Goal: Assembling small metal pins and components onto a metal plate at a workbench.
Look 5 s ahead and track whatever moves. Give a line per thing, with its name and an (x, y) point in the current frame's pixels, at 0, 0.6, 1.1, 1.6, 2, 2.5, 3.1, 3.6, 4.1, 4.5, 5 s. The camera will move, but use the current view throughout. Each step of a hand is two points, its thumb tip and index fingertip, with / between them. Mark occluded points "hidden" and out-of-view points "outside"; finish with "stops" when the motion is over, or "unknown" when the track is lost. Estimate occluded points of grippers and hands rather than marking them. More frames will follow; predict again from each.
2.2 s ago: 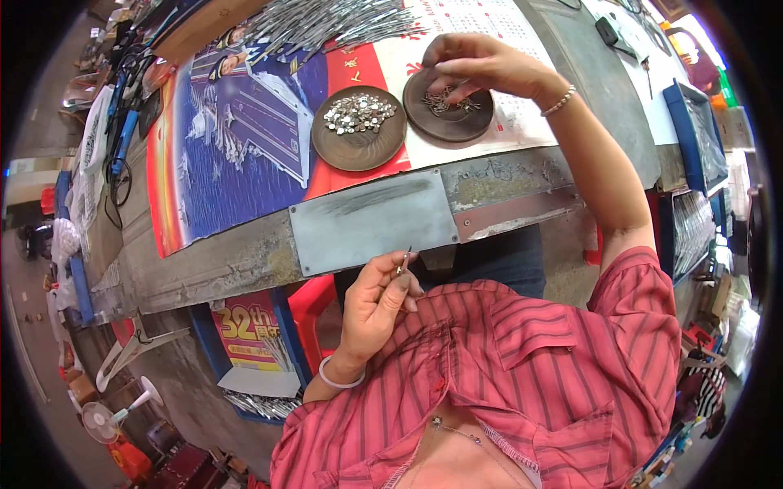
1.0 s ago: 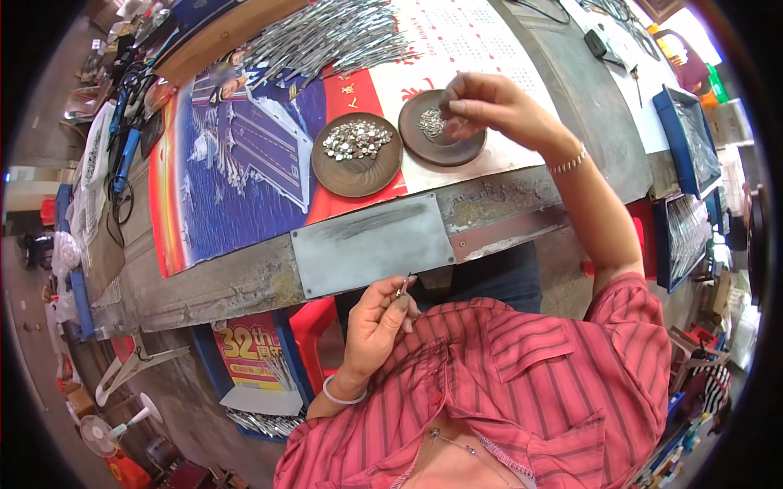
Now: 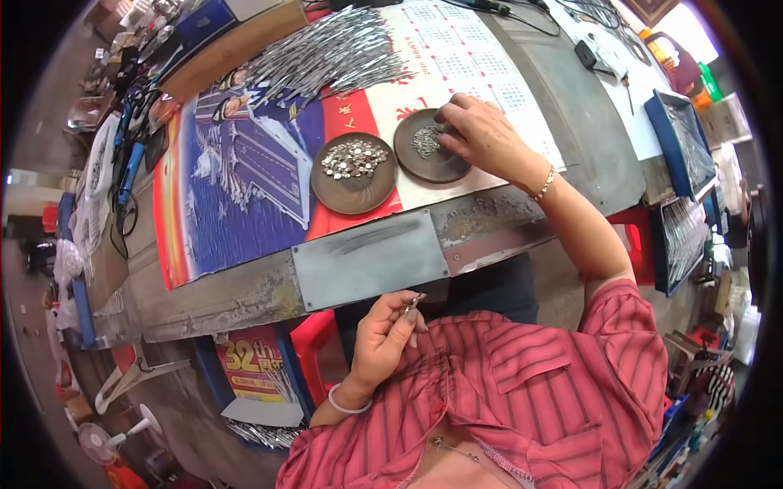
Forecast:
slim pointed metal tool: (414, 304) (416, 300) (421, 300) (413, 297) (413, 293) (409, 283) (428, 285) (421, 288) (411, 285) (407, 283) (404, 281)
left hand: (412, 313)/(418, 294) (414, 311)/(421, 292) (417, 312)/(425, 294) (410, 309)/(417, 291) (410, 304)/(416, 287) (400, 296)/(408, 279) (414, 294)/(412, 282) (407, 301)/(404, 294) (401, 302)/(400, 292) (393, 297)/(388, 290) (387, 295)/(384, 286)
right hand: (447, 137)/(447, 120) (444, 128)/(450, 122) (448, 122)/(443, 114) (411, 111)/(415, 111) (421, 115)/(427, 112) (441, 148)/(445, 146) (432, 228)/(435, 229) (413, 273)/(425, 279) (412, 284)/(428, 275) (398, 278)/(416, 270) (391, 272)/(418, 267)

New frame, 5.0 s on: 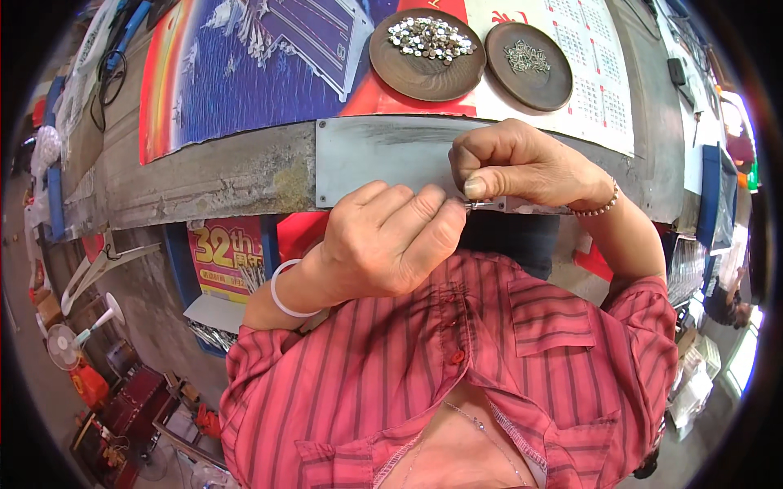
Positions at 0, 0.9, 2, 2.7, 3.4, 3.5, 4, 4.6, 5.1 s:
slim pointed metal tool: (472, 204) (478, 222) (454, 191) (452, 198) (444, 209) (434, 198) (390, 151) (394, 133) (455, 164)
left hand: (441, 216)/(447, 204) (447, 219)/(453, 212) (429, 200)/(433, 183) (426, 199)/(433, 194) (428, 204)/(435, 191) (419, 190)/(433, 174) (387, 165)/(390, 148) (392, 150)/(397, 136) (448, 187)/(454, 155)
right hand: (462, 188)/(487, 192) (466, 217)/(486, 212) (467, 201)/(473, 177) (461, 216)/(483, 197) (463, 235)/(475, 208) (459, 228)/(472, 192) (472, 77)/(469, 73) (468, 99)/(470, 95) (479, 192)/(485, 176)

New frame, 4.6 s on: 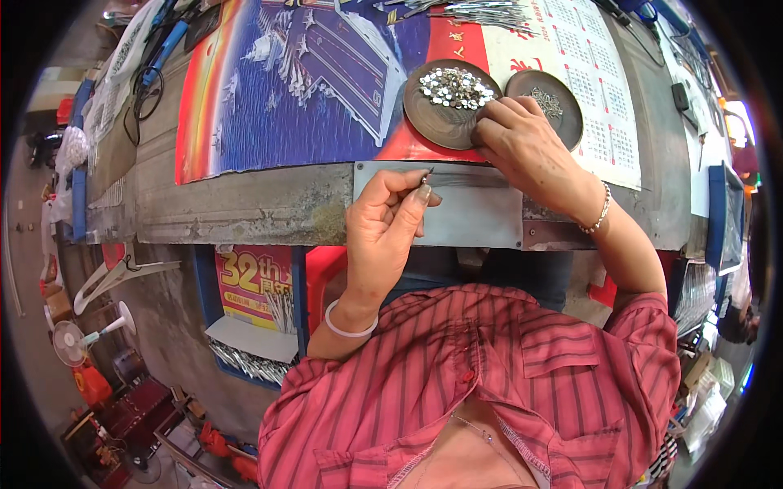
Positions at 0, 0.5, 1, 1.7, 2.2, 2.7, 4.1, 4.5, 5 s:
slim pointed metal tool: (426, 178) (478, 207) (510, 233) (502, 239) (510, 252) (503, 223) (497, 238) (494, 238) (469, 210)
small round metal cap: hidden (488, 229) (505, 247) (505, 241) (514, 251) (506, 224) (501, 237) (496, 240) (480, 207)
left hand: (424, 194)/(428, 181) (472, 228)/(477, 199) (504, 255)/(510, 220) (492, 258)/(500, 232) (499, 268)/(509, 250) (493, 251)/(501, 227) (490, 255)/(490, 233) (481, 261)/(484, 238) (462, 214)/(474, 199)
right hand: (489, 147)/(491, 143) (499, 232)/(504, 218) (511, 247)/(523, 242) (507, 245)/(515, 232) (514, 255)/(517, 245) (500, 230)/(512, 227) (516, 201)/(563, 163) (495, 237)/(548, 189) (579, 209)/(586, 199)

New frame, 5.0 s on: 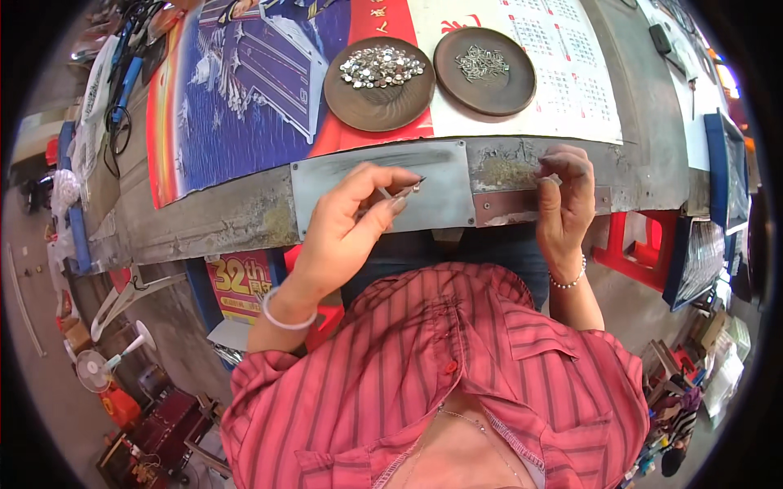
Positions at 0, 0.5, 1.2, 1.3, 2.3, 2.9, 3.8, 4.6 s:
slim pointed metal tool: (404, 193) (411, 163) (396, 161) (396, 162) (459, 224) (454, 221) hidden (441, 221)
small round metal cap: (416, 188) hidden hidden hidden hidden hidden hidden (442, 224)
left hand: (396, 199)/(408, 181) (408, 178)/(425, 161) (375, 180)/(396, 163) (370, 182)/(393, 164) (445, 250)/(447, 217) (440, 253)/(442, 226) (435, 238)/(430, 204) (427, 246)/(426, 221)
right hand: (539, 175)/(549, 163) (537, 173)/(539, 175) (532, 170)/(538, 171) (530, 170)/(537, 171) (445, 228)/(470, 223) (441, 226)/(460, 228) (429, 212)/(447, 213) (437, 231)/(447, 222)

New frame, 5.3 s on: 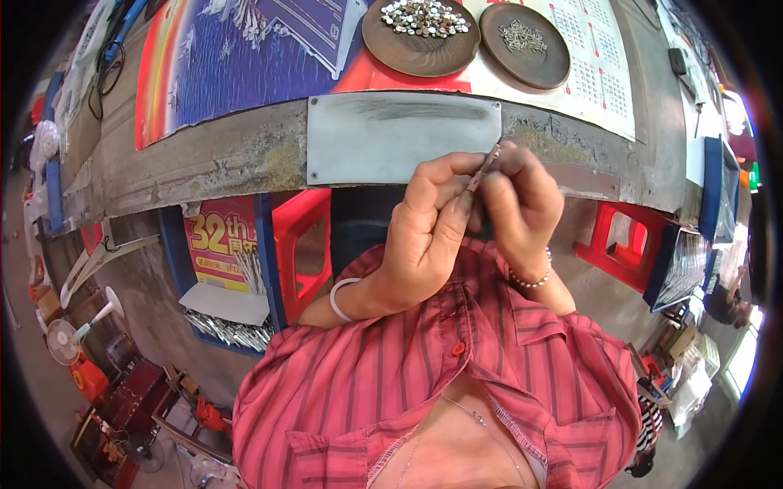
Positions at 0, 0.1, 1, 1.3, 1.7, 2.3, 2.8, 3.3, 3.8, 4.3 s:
slim pointed metal tool: (483, 169) (483, 164) (482, 189) (455, 201) (441, 195) (229, 257) hidden hidden hidden hidden
small round metal cap: (478, 177) (478, 177) (494, 177) (465, 194) hidden hidden hidden hidden hidden hidden
left hand: (468, 202)/(477, 163) (463, 198)/(465, 162) (467, 213)/(465, 171) (451, 222)/(456, 174) (425, 224)/(426, 191) (233, 258)/(230, 253) (228, 260)/(225, 254) (327, 51)/(339, 35) outside outside
right hand: (484, 172)/(491, 175) (463, 182)/(481, 177) (506, 170)/(493, 173) (462, 196)/(474, 193) (449, 193)/(448, 193) (363, 233)/(362, 220) (416, 225)/(416, 212) (562, 158)/(568, 156) (559, 157)/(572, 157) (554, 156)/(567, 156)

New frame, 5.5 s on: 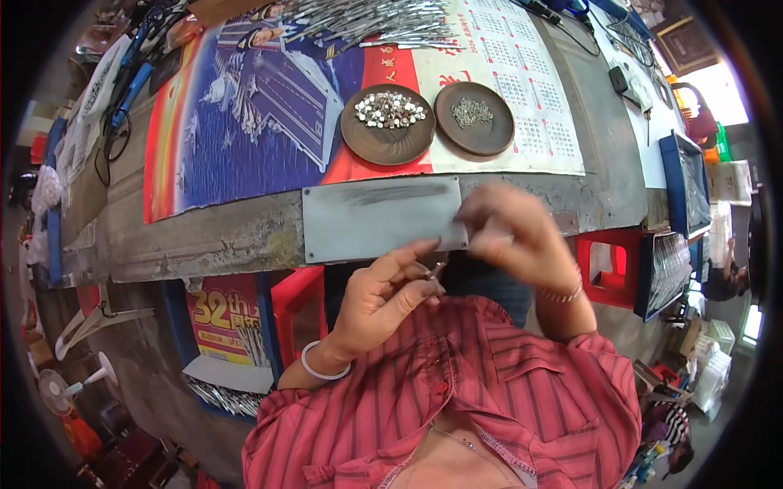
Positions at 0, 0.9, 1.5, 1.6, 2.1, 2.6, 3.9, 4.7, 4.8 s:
slim pointed metal tool: (436, 271) (426, 264) (429, 265) (429, 263) (439, 260) (447, 255) (431, 256) (419, 261) (413, 257)
left hand: (425, 287)/(433, 243) (424, 277)/(428, 259) (425, 277)/(430, 259) (426, 277)/(430, 259) (429, 269)/(432, 257) (425, 266)/(430, 256) (414, 267)/(416, 255) (404, 275)/(404, 263) (398, 271)/(398, 260)
right hand: (472, 235)/(470, 217) (492, 104)/(496, 99) (490, 104)/(485, 100) (487, 105)/(480, 100) (483, 102)/(486, 108) (449, 237)/(452, 244) (434, 250)/(440, 246) (433, 259)/(436, 250) (426, 257)/(429, 248)

